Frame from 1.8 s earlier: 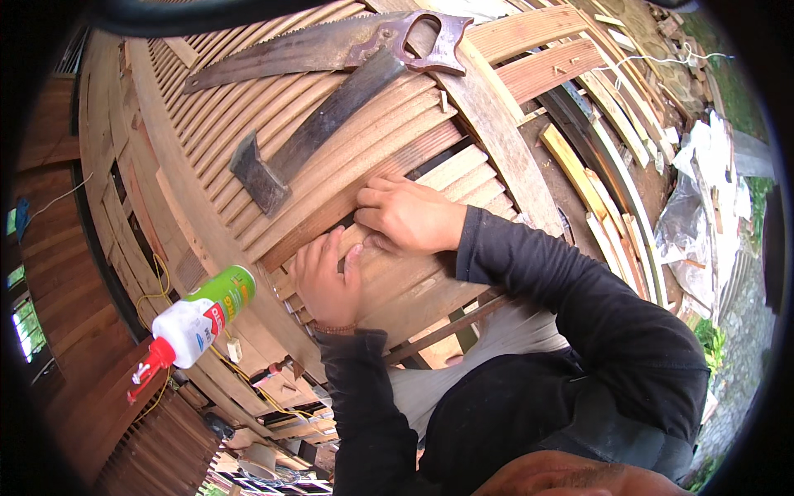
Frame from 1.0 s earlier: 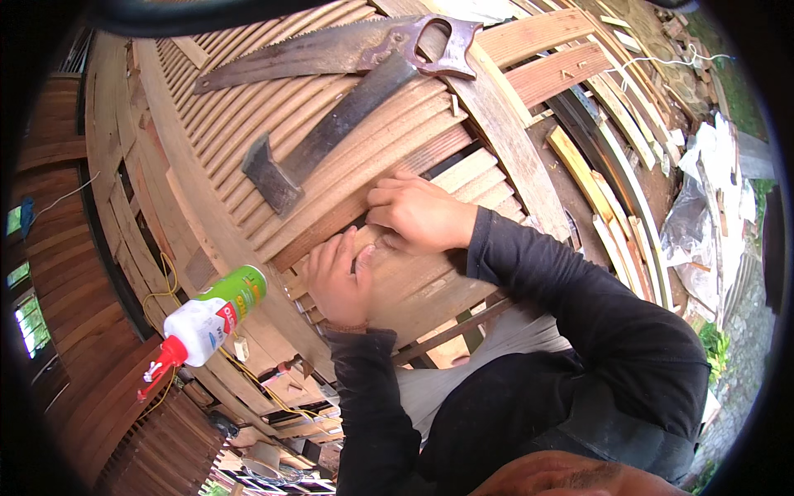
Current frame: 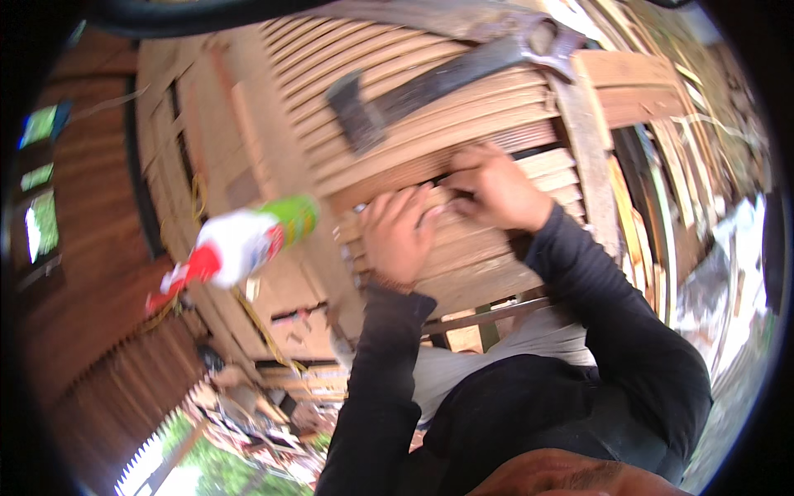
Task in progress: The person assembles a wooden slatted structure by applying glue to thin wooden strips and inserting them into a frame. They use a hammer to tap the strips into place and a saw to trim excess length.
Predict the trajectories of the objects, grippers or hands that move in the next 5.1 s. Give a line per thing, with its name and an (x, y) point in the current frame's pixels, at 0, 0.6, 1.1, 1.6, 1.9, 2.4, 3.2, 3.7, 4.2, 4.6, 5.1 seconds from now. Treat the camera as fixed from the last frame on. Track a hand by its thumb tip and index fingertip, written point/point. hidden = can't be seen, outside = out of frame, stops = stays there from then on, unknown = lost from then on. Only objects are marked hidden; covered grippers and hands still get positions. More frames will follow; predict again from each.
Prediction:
left hand: (436, 211)/(426, 188) (437, 219)/(418, 191) (477, 261)/(456, 240) (475, 255)/(457, 236) (478, 255)/(458, 237) (480, 251)/(461, 232) (471, 253)/(452, 233) (471, 261)/(457, 242) stops
right hand: (460, 207)/(451, 188) (503, 226)/(504, 210) (563, 154)/(559, 136) (562, 148)/(558, 134) (558, 149)/(555, 125) (556, 152)/(552, 112) (573, 175)/(582, 144) (562, 166)/(562, 135) (553, 159)/(559, 126) (570, 191)/(573, 157) (568, 149)/(554, 124)

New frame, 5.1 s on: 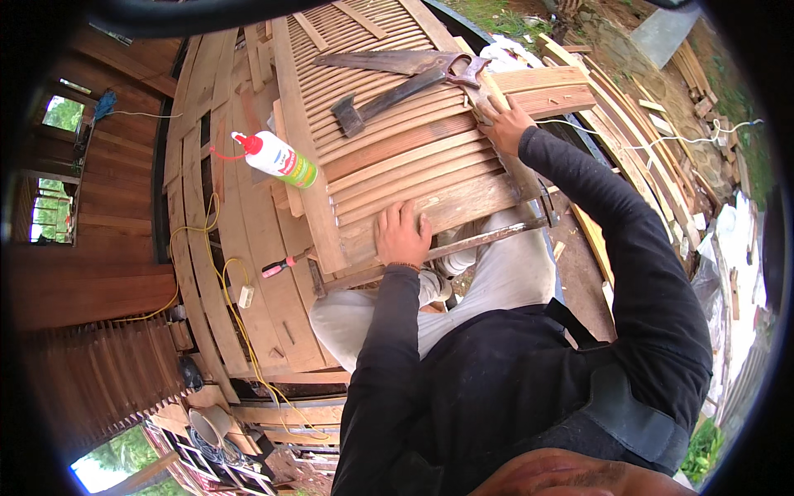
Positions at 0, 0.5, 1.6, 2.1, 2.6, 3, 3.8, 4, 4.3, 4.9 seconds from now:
thin wooden strip: (360, 20) (360, 20) (360, 20) (360, 20) (360, 20) (360, 20) (383, 20) (421, 33) (447, 90) (418, 158)
left hand: (421, 217)/(410, 201) (423, 219)/(412, 203) (423, 220)/(412, 206) (418, 219)/(410, 204) (411, 211)/(409, 208) (416, 218)/(403, 200) (425, 223)/(414, 210) (422, 215)/(411, 203) (412, 204)/(403, 197) (386, 160)/(393, 167)
right hand: (492, 139)/(482, 126) (509, 172)/(513, 144) (506, 170)/(515, 141) (509, 182)/(518, 156) (519, 178)/(529, 149) (464, 74)/(471, 75) (416, 29)/(415, 25) (464, 42)/(463, 38) (509, 143)/(505, 131) (507, 134)/(500, 128)

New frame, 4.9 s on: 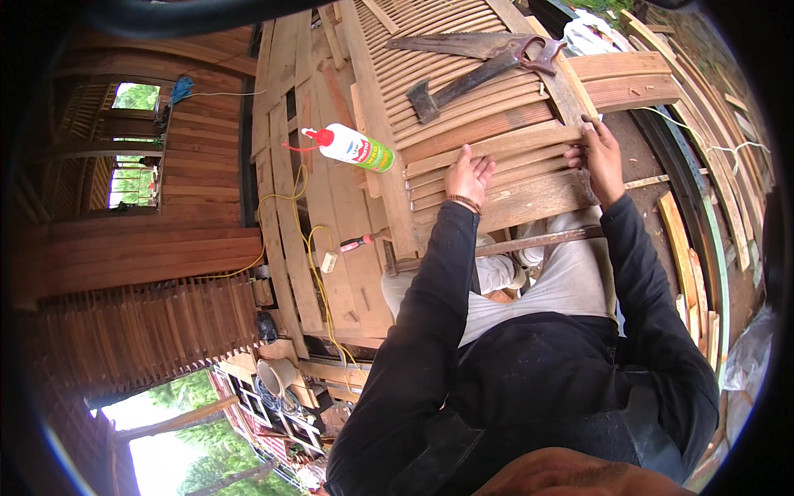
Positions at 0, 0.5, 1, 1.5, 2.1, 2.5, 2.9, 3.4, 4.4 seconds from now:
white and green glue bottle with red nozzle: (355, 148) (355, 148) (355, 148) (355, 148) (355, 148) (355, 148) (349, 151) (415, 216) (726, 173)
thin wooden strip: (494, 146) (485, 137) (484, 172) (427, 281) (416, 279) (415, 277) (408, 275) (405, 267) (495, 267)
left hand: (463, 145)/(471, 152) (453, 143)/(459, 147) (444, 176)/(448, 175) (391, 270)/(401, 269) (397, 261)/(406, 259) (396, 264)/(406, 260) (385, 270)/(400, 261) (398, 256)/(419, 237) (500, 269)/(501, 265)
right hand: (585, 127)/(579, 119) (561, 108)/(558, 101) (586, 119)/(573, 119) (427, 183)/(420, 167) (424, 179)/(416, 168) (406, 162)/(403, 147) (356, 181)/(354, 146) (409, 230)/(425, 183) (733, 205)/(718, 114)

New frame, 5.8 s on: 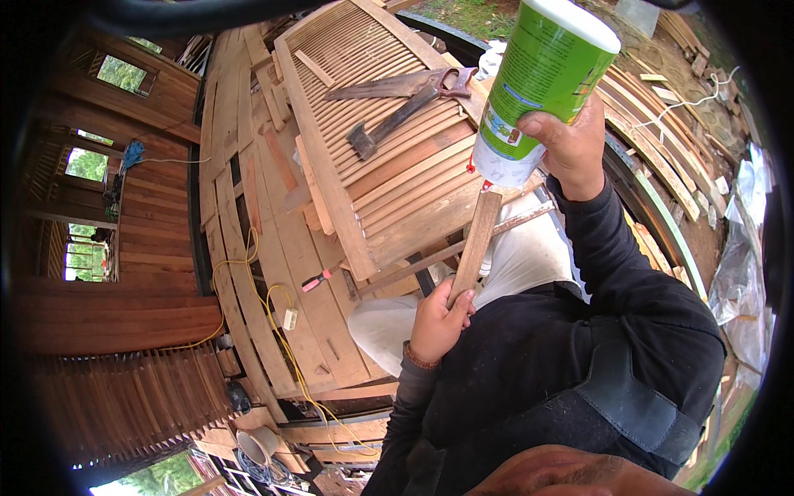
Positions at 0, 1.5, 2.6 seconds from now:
white and green glue bottle with red nozzle: (537, 93) (543, 81) (572, 80)
thin wooden strip: (466, 278) (457, 264) (342, 286)
left hand: (470, 292)/(471, 292) (460, 283)/(442, 256) (335, 283)/(336, 270)
right hand: (520, 125)/(522, 72) (523, 106)/(523, 65) (604, 75)/(574, 49)

